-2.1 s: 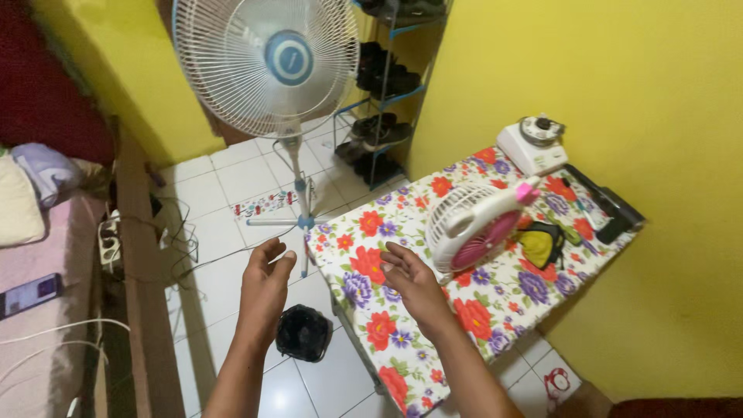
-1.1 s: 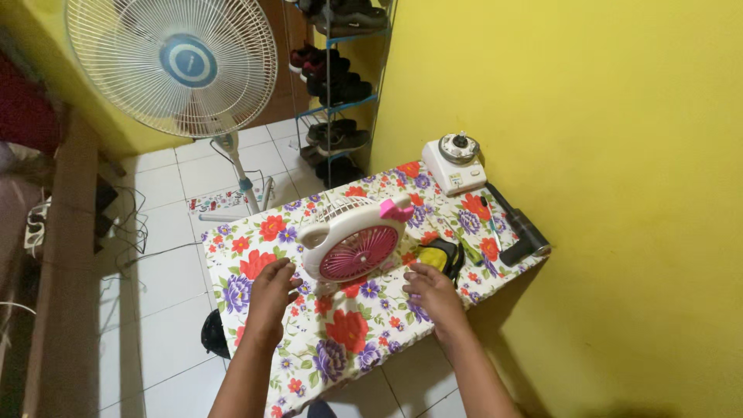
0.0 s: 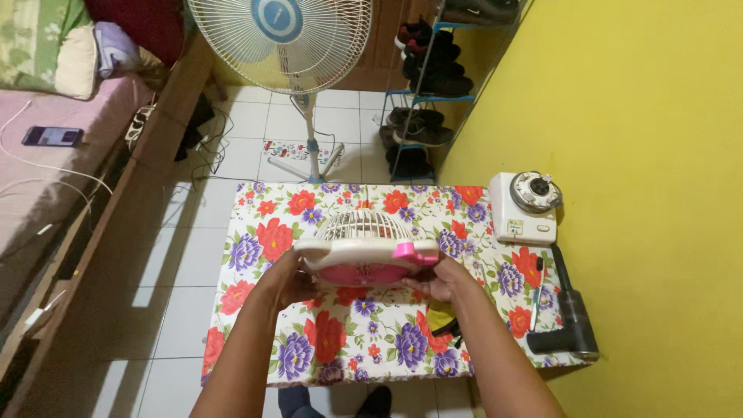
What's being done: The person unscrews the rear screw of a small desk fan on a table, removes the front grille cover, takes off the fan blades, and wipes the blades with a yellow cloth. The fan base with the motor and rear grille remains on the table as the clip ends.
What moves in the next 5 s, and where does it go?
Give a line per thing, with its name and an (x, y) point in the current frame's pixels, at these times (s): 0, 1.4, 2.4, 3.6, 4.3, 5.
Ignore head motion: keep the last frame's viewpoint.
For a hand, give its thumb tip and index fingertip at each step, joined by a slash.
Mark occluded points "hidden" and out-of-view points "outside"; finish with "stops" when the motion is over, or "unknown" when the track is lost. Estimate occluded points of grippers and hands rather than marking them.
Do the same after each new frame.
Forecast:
small white and pink desk fan: (365, 252) (369, 273) (383, 271) (371, 269) stops
green-handled screwdriver: (489, 290) (489, 290) (513, 290) (442, 260) (441, 256) (437, 255)
left hand: (316, 243)/(321, 264) (320, 283)/(313, 260) (389, 271)/(350, 232) (386, 287)/(370, 226) stops
right hand: (415, 248)/(407, 256) (413, 273)/(407, 259) (497, 298)/(507, 294) (439, 267)/(440, 257) (434, 260)/(439, 252) (430, 260)/(434, 250)

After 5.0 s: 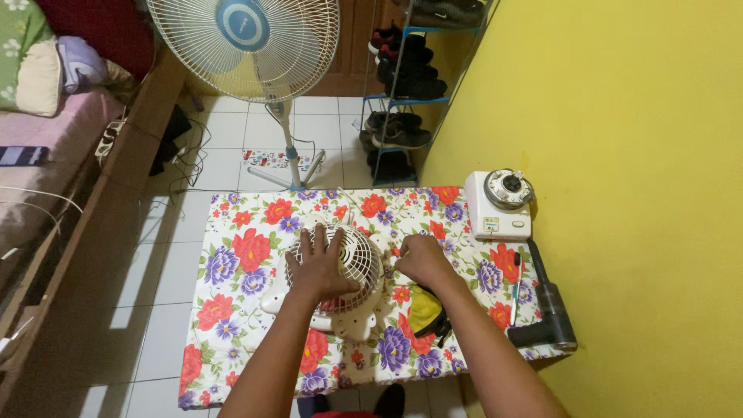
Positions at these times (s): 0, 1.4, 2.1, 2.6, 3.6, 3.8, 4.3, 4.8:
right hand: (399, 264)/(404, 255) (381, 261)/(399, 254) (389, 254)/(410, 255) (394, 259)/(410, 253) (391, 261)/(413, 253) (388, 266)/(400, 245) (385, 262)/(396, 235) (394, 253)/(412, 254)

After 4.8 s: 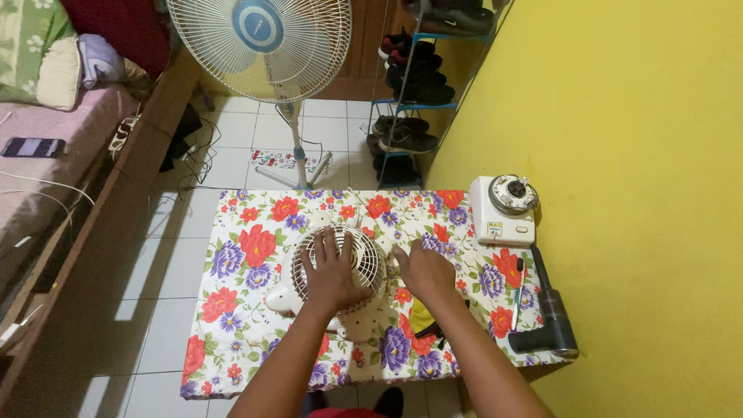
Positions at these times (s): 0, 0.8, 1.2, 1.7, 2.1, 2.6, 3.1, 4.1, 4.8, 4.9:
green-handled screwdriver: (397, 261) (398, 261) (401, 258) (401, 260) (400, 260) (399, 255) (403, 258) (432, 245) (461, 258) (467, 262)
left hand: (370, 294)/(345, 232) (369, 293)/(345, 232) (368, 293)/(345, 232) (368, 293)/(345, 232) (367, 293)/(345, 233) (368, 293)/(345, 232) (368, 293)/(345, 232) (369, 258)/(373, 236) (411, 269)/(407, 266) (417, 273)/(413, 271)
right hand: (398, 254)/(416, 256) (398, 252)/(418, 256) (395, 258)/(411, 250) (394, 268)/(403, 242) (398, 268)/(400, 243) (391, 260)/(411, 252) (396, 262)/(407, 254) (445, 237)/(447, 240) (478, 254)/(477, 258) (483, 260)/(480, 264)

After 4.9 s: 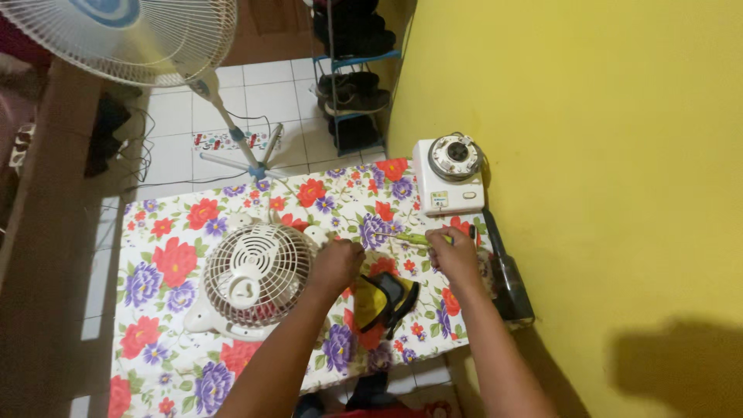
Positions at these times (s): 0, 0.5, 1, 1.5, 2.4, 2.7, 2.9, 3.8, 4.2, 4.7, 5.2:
green-handled screwdriver: (413, 238) (426, 248) (387, 234) (339, 221) (339, 221) (344, 217) (335, 214) (318, 222) (310, 224) (316, 225) (314, 214)
left hand: (363, 256)/(360, 254) (367, 256)/(368, 250) (345, 246)/(341, 227) (297, 244)/(250, 220) (302, 246)/(264, 217) stops
right hand: (429, 234)/(428, 237) (439, 243)/(438, 248) (400, 238)/(405, 232) (342, 220)/(352, 207) (336, 218)/(357, 208) (339, 214)/(362, 206) (328, 218)/(350, 204) (310, 220)/(319, 205) (300, 217)/(322, 202) (307, 219)/(330, 197) (314, 218)/(319, 198)

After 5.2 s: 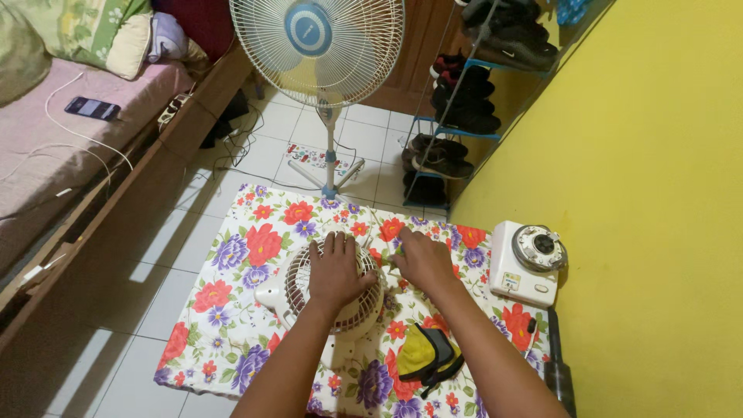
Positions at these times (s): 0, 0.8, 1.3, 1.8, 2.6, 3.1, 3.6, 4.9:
right hand: (395, 258)/(406, 242) (395, 257)/(401, 247) (393, 255)/(403, 247) (393, 254)/(405, 247) (391, 252)/(413, 246) (392, 250)/(416, 254) (397, 251)/(413, 249) (395, 254)/(395, 243)

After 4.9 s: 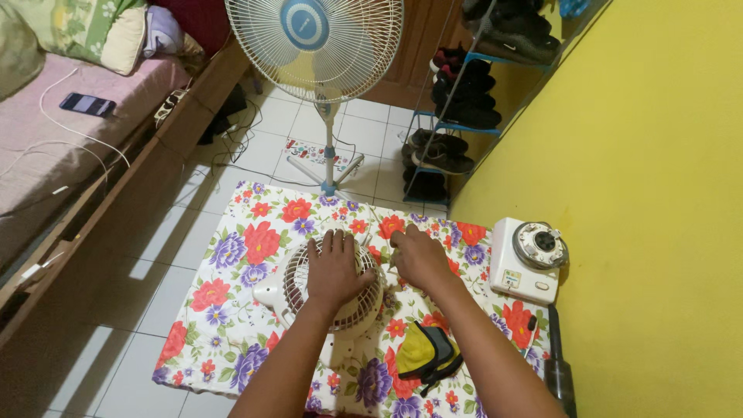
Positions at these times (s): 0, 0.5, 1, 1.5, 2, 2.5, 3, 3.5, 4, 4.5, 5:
green-handled screwdriver: (394, 258) (396, 248) (398, 251) (399, 254) (394, 258) (395, 257) (397, 251) (396, 253) (399, 250) (403, 246) (418, 247)
right hand: (395, 253)/(394, 241) (387, 251)/(401, 227) (389, 252)/(409, 236) (393, 250)/(413, 249) (395, 254)/(399, 245) (397, 258)/(395, 240) (390, 254)/(407, 238) (393, 254)/(405, 244) (394, 257)/(401, 239) (400, 251)/(405, 229) (430, 238)/(438, 224)

